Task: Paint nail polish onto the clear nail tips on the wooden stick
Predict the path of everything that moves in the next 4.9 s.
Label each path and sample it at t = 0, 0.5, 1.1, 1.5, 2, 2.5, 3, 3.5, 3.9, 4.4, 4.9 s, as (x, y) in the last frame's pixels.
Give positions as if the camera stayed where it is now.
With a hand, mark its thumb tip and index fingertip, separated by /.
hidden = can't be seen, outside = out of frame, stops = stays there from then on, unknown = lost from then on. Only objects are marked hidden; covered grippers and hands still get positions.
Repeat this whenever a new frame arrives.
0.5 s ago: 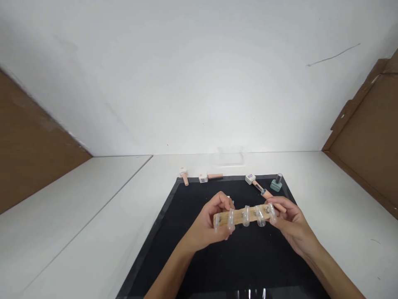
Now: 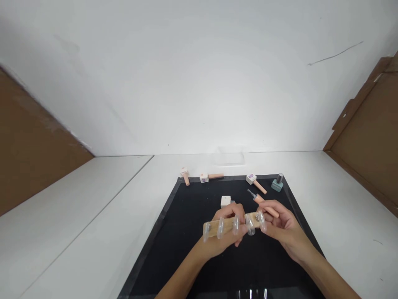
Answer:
wooden stick with clear nail tips: (234, 224) (234, 225) (238, 227) (241, 230) (242, 233) (243, 233) (243, 233) (244, 234) (245, 236) stops
pink nail polish brush cap: (266, 205) (266, 207) (289, 221) (284, 229) (281, 231) (284, 226) (283, 233) (276, 225) (277, 222) (276, 231) (273, 226)
left hand: (248, 228)/(240, 225) (251, 230)/(244, 226) (257, 233)/(247, 230) (262, 242)/(249, 235) (261, 243)/(252, 238) (256, 244)/(253, 240) (254, 241)/(253, 240) (254, 242)/(253, 242) (254, 241)/(249, 242) (256, 244)/(248, 243) (255, 244)/(248, 244)
right hand: (262, 227)/(261, 210) (262, 230)/(259, 206) (295, 227)/(279, 226) (287, 237)/(270, 232) (283, 238)/(270, 239) (282, 232)/(269, 230) (284, 239)/(271, 240) (275, 228)/(269, 235) (273, 225)/(271, 234) (272, 232)/(271, 241) (265, 226)/(270, 238)

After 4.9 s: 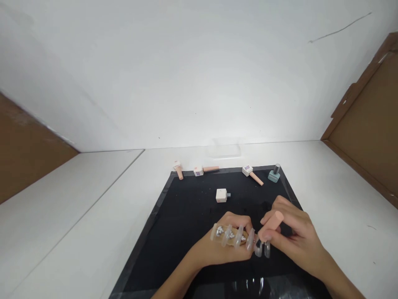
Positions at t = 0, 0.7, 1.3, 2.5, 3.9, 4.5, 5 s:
wooden stick with clear nail tips: (241, 238) (239, 238) (235, 235) (235, 240) (229, 228) (228, 223) (227, 227)
pink nail polish brush cap: (271, 227) (279, 214) (283, 226) (283, 231) (283, 225) (282, 224) (288, 224)
left hand: (250, 243)/(243, 244) (251, 247)/(245, 246) (255, 247)/(240, 243) (249, 256)/(238, 250) (245, 235)/(247, 230) (248, 244)/(246, 229) (250, 253)/(251, 240)
right hand: (261, 228)/(267, 239) (275, 212)/(271, 225) (278, 226)/(274, 231) (278, 226)/(276, 234) (277, 226)/(272, 228) (273, 229)/(266, 226) (286, 227)/(273, 228)

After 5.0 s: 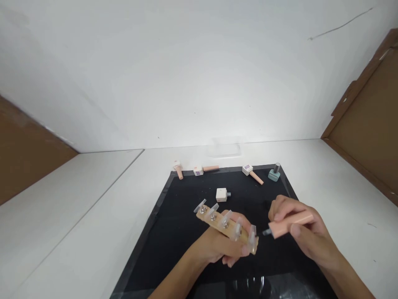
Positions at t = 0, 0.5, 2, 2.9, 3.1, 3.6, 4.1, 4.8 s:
pink nail polish brush cap: (290, 223) (283, 234) (282, 237) (275, 197) (275, 201) (273, 214) stops
left hand: (251, 254)/(252, 240) (255, 262)/(253, 248) (259, 250)/(255, 246) (247, 239)/(250, 236) stops
right hand: (288, 227)/(274, 228) (279, 229)/(273, 238) (268, 231)/(276, 249) (275, 193)/(271, 194) (276, 199)/(273, 199) (272, 211)/(271, 217) (271, 209)/(269, 217) (264, 209)/(269, 219)

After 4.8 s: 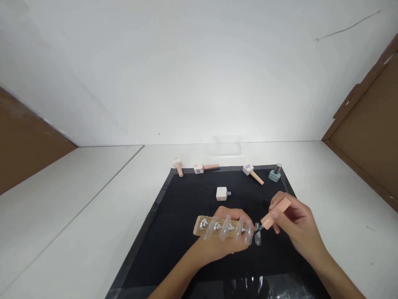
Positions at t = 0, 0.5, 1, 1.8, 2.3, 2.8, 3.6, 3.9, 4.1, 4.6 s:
wooden stick with clear nail tips: (228, 228) (227, 228) (229, 229) (224, 223) (224, 222) (222, 220) stops
pink nail polish brush cap: (275, 213) (278, 217) (276, 218) (278, 214) (284, 225) (284, 225) (285, 230) (285, 231) stops
left hand: (249, 238)/(252, 237) (250, 240)/(252, 238) (251, 241)/(254, 240) (260, 241)/(249, 235) (258, 240)/(248, 235) (259, 236)/(246, 232) (257, 235)/(246, 234) (257, 233)/(246, 232) stops
right hand: (268, 209)/(272, 219) (270, 210)/(278, 222) (271, 208)/(280, 228) (282, 208)/(274, 213) (287, 227)/(285, 238) (284, 227)/(282, 229) (278, 233)/(286, 234) (277, 237)/(291, 244) (278, 236)/(292, 248) (283, 242)/(301, 256)

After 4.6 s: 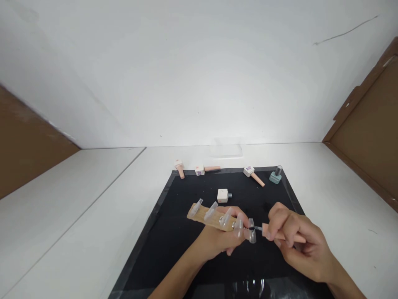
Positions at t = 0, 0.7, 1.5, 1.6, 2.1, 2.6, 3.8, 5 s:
wooden stick with clear nail tips: (221, 220) (221, 223) (224, 228) (225, 227) (227, 231) (234, 235) (235, 237) (239, 234)
pink nail polish brush cap: (282, 234) (285, 223) (284, 223) (281, 233) (280, 228) (278, 235) (285, 227) (279, 231)
left hand: (255, 233)/(244, 232) (255, 241)/(246, 237) (253, 248)/(248, 244) (251, 248)/(248, 243) (252, 251)/(252, 248) (254, 247)/(256, 247) (255, 250)/(253, 248) (257, 246)/(251, 247)
right hand: (280, 243)/(297, 256) (288, 230)/(293, 218) (285, 230)/(286, 219) (282, 239)/(281, 221) (273, 240)/(278, 221) (267, 245)/(275, 234) (271, 228)/(283, 228) (264, 234)/(278, 232)

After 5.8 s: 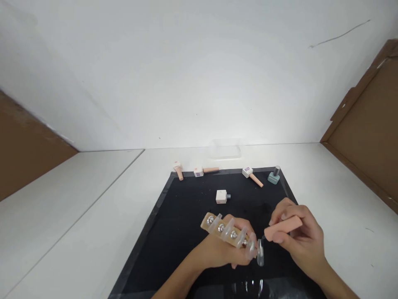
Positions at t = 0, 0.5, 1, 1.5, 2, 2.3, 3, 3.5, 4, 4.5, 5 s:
wooden stick with clear nail tips: (233, 234) (234, 230) (231, 228) (228, 229) (227, 228) (227, 229) stops
pink nail polish brush cap: (282, 228) (281, 236) (281, 235) (285, 224) (282, 222) (288, 229) (282, 236) (282, 242) (283, 227) stops
left hand: (255, 259)/(251, 252) (257, 253)/(251, 247) (258, 254)/(249, 245) (257, 249)/(247, 241) (253, 248)/(246, 240) (254, 248)/(247, 242) (253, 249)/(248, 246) (252, 253)/(248, 248) (253, 254)/(247, 246) (257, 250)/(249, 245) (257, 254)/(249, 245)
right hand: (275, 234)/(280, 226) (274, 249)/(278, 235) (274, 248)/(279, 231) (290, 228)/(284, 213) (285, 224)/(284, 218) (285, 227)/(281, 217) (276, 239)/(273, 237) (282, 248)/(275, 243) (279, 226)/(277, 227) (275, 226)/(274, 230) (278, 225)/(274, 228)

